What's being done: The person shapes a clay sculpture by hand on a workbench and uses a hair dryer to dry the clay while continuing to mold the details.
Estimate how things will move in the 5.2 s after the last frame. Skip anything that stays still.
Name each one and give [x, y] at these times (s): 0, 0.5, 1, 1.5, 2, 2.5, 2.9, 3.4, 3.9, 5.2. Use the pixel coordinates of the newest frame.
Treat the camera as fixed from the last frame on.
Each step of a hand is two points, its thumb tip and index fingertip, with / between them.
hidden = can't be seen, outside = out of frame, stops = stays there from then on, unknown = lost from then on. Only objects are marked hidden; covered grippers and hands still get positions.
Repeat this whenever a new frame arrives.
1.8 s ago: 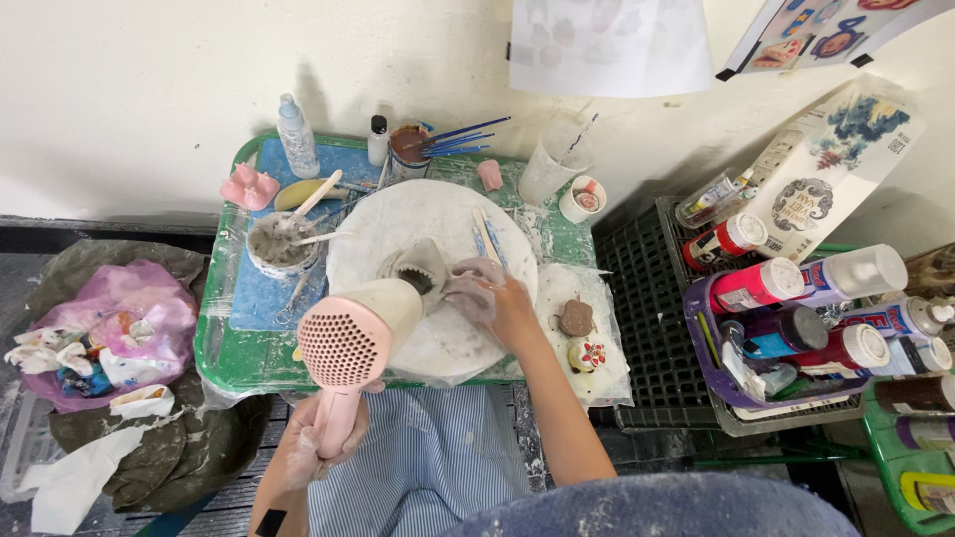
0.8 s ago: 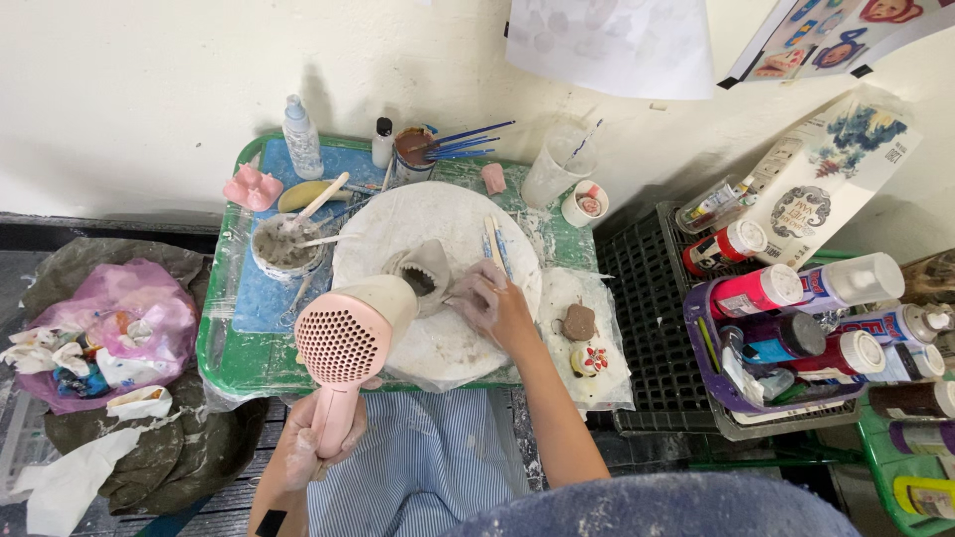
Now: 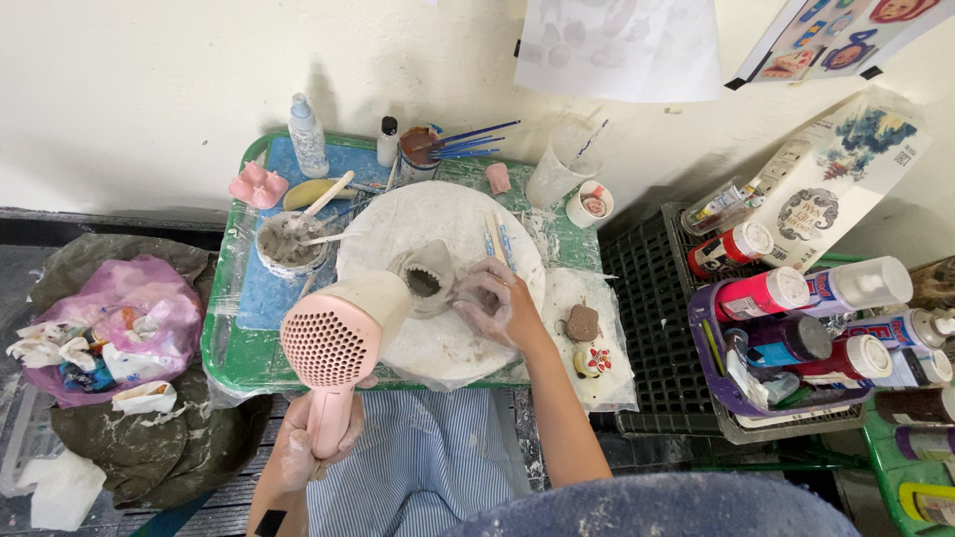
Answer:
pink and white hair dryer: [340, 337] [347, 338] [346, 337] [349, 341] [352, 340] [355, 342] [349, 341] [361, 346] [360, 366] [333, 343]
left hand: [300, 424]/[372, 381] [300, 424]/[370, 382] [300, 428]/[365, 393] [304, 433]/[363, 405] [306, 432]/[365, 408] [308, 431]/[367, 407] [304, 430]/[366, 404] [312, 434]/[375, 404] [275, 445]/[353, 407] [292, 426]/[369, 384]
right hand: [462, 305]/[463, 292] [465, 302]/[466, 284] [472, 293]/[476, 280] [453, 313]/[460, 299] [474, 304]/[474, 291] [472, 301]/[471, 291] [494, 311]/[477, 291] [496, 318]/[478, 299] [491, 309]/[478, 281] [472, 306]/[484, 277]

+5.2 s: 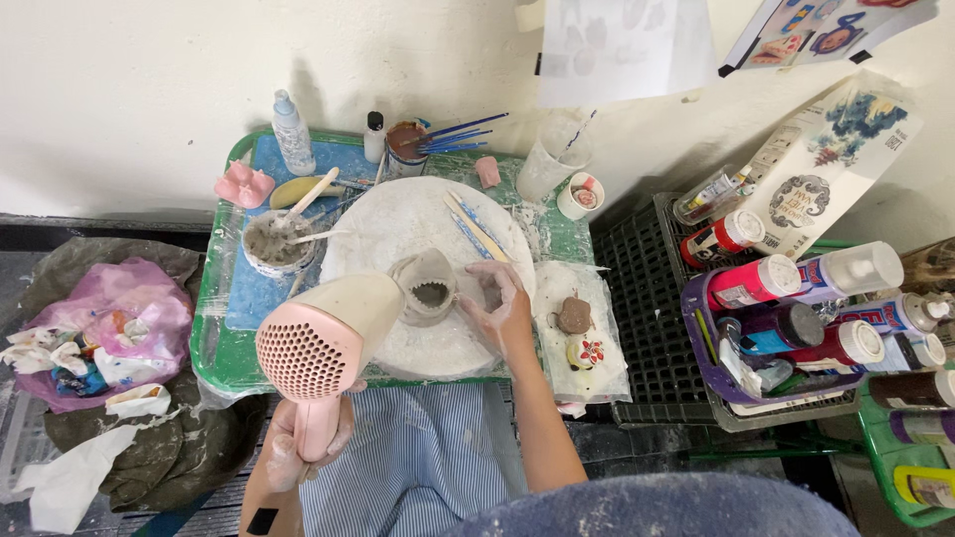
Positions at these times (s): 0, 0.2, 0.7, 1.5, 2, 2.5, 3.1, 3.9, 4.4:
pink and white hair dryer: [321, 345] [315, 343] [386, 355] [564, 350] [560, 348] [564, 335] [563, 331] [538, 330] [539, 342]
gray clay sculpture: [425, 286] [425, 286] [425, 286] [434, 284] [410, 263] [417, 225] [404, 277] stops
left hand: [280, 429]/[360, 385] [281, 426]/[358, 383] [340, 454]/[377, 377] [446, 311]/[419, 255] [373, 267]/[369, 212] [428, 246]/[369, 164] [407, 265]/[392, 218] [408, 300]/[359, 228] [425, 291]/[346, 217]
right hand: [464, 303]/[475, 274] [510, 269]/[505, 259] [485, 352]/[485, 320] [545, 371]/[536, 368] [531, 372]/[530, 360] [541, 358]/[536, 356] [538, 347]/[540, 336] [512, 354]/[512, 341] [516, 366]/[518, 351]

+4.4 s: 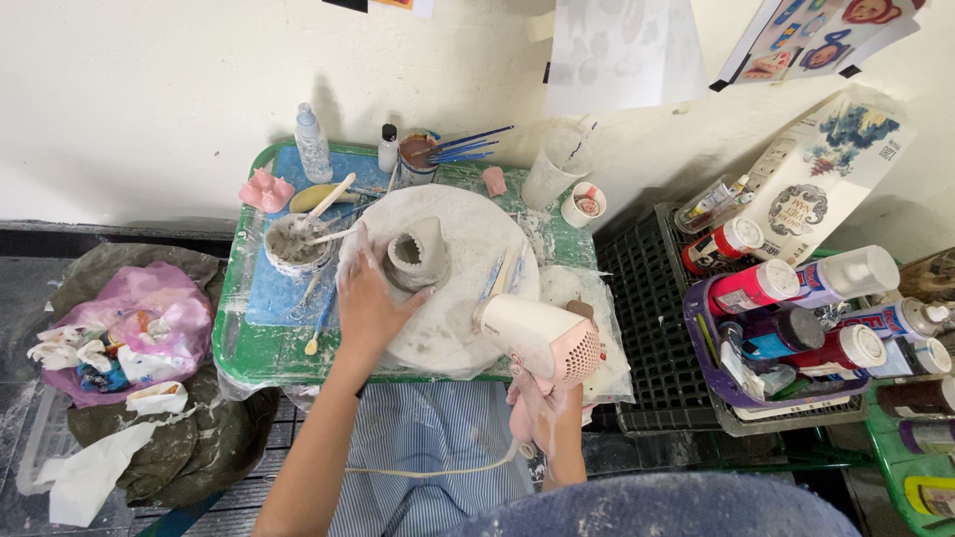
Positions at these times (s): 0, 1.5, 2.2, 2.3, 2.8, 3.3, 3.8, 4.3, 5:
pink and white hair dryer: [542, 346] [368, 370] [347, 369] [343, 368] [344, 366] [350, 366] [355, 372] [333, 361] [392, 361]
left hand: [432, 295]/[357, 223] [297, 429]/[391, 420] [265, 432]/[375, 413] [263, 431]/[374, 410] [263, 425]/[375, 407] [265, 429]/[380, 408] [274, 431]/[381, 412] [267, 416]/[377, 402] [320, 416]/[406, 407]
right hand: [519, 369]/[522, 354] [468, 306]/[467, 285] [464, 314]/[460, 298] [463, 318]/[462, 303] [458, 309]/[457, 296] [457, 306]/[459, 290] [483, 294]/[482, 277] [460, 315]/[464, 294] [479, 303]/[480, 282]

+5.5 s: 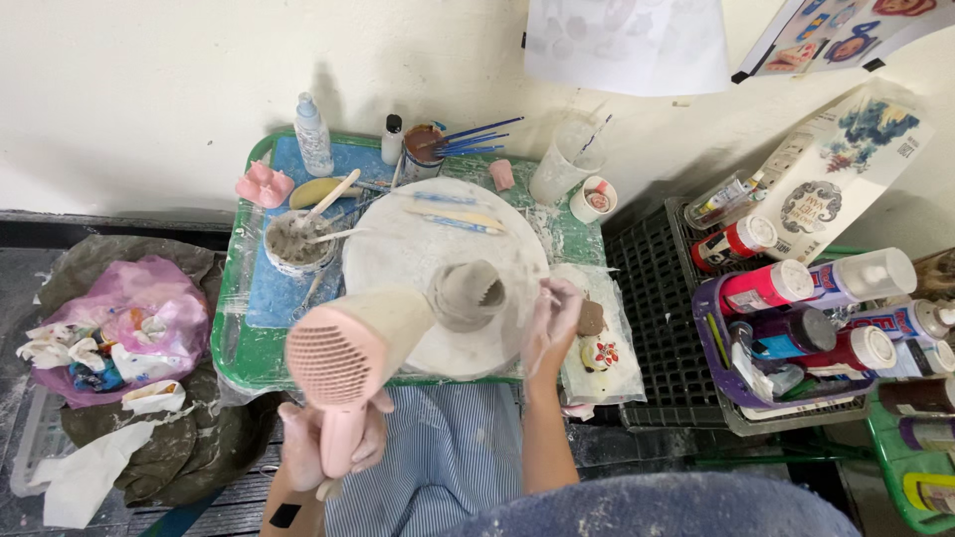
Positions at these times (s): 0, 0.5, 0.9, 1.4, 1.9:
pink and white hair dryer: [351, 349] [373, 348] stops
gray clay sculpture: [467, 294] [489, 281] stops
left hand: [276, 399]/[385, 406] [304, 391]/[403, 398] stops
right hand: [539, 296]/[545, 280] [479, 301]/[538, 241] [512, 301]/[534, 286] [480, 311]/[494, 297] [493, 319]/[503, 313]

